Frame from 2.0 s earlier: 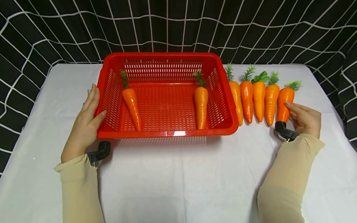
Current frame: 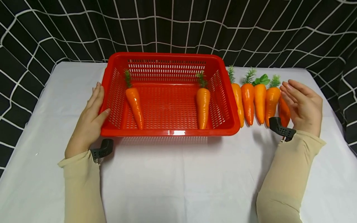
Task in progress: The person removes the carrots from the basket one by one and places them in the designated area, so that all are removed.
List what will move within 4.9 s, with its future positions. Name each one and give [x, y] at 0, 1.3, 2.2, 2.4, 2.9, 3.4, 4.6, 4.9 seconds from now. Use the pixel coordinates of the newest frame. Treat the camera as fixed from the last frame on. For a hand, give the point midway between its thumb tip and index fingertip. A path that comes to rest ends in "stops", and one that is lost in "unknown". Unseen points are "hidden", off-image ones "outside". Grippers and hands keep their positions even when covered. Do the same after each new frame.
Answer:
long yellow-orange carrot: [203, 107] [203, 107] [203, 107] [203, 107] [197, 107] [181, 113] [178, 121] [181, 117]
right hand: [286, 86] [218, 84] unknown

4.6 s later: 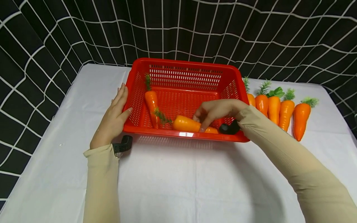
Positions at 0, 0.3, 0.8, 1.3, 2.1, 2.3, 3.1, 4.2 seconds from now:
long yellow-orange carrot: [192, 126] [196, 122] [217, 106] [257, 100] [271, 138] [265, 152] [262, 154] [261, 154]
right hand: [204, 128] [206, 125] [224, 114] [257, 109] [272, 141] [266, 150] stops

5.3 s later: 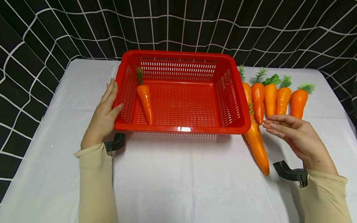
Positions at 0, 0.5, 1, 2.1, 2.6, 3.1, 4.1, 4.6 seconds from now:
long red-orange carrot: [146, 103] [146, 103] [146, 103] [146, 103] [146, 103] [143, 102] [141, 100] [158, 95]
right hand: [269, 121] [252, 102] [221, 84] [158, 81] [157, 94] [154, 98] [150, 106] [165, 101]

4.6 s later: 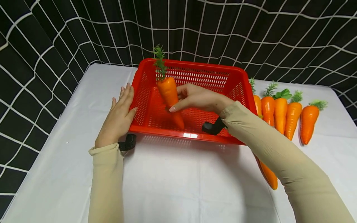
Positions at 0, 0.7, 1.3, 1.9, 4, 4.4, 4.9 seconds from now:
long red-orange carrot: [171, 100] [221, 86] [249, 92] [273, 99] hidden [286, 159] [285, 158]
right hand: [178, 107] [218, 95] [243, 99] [263, 106] unknown

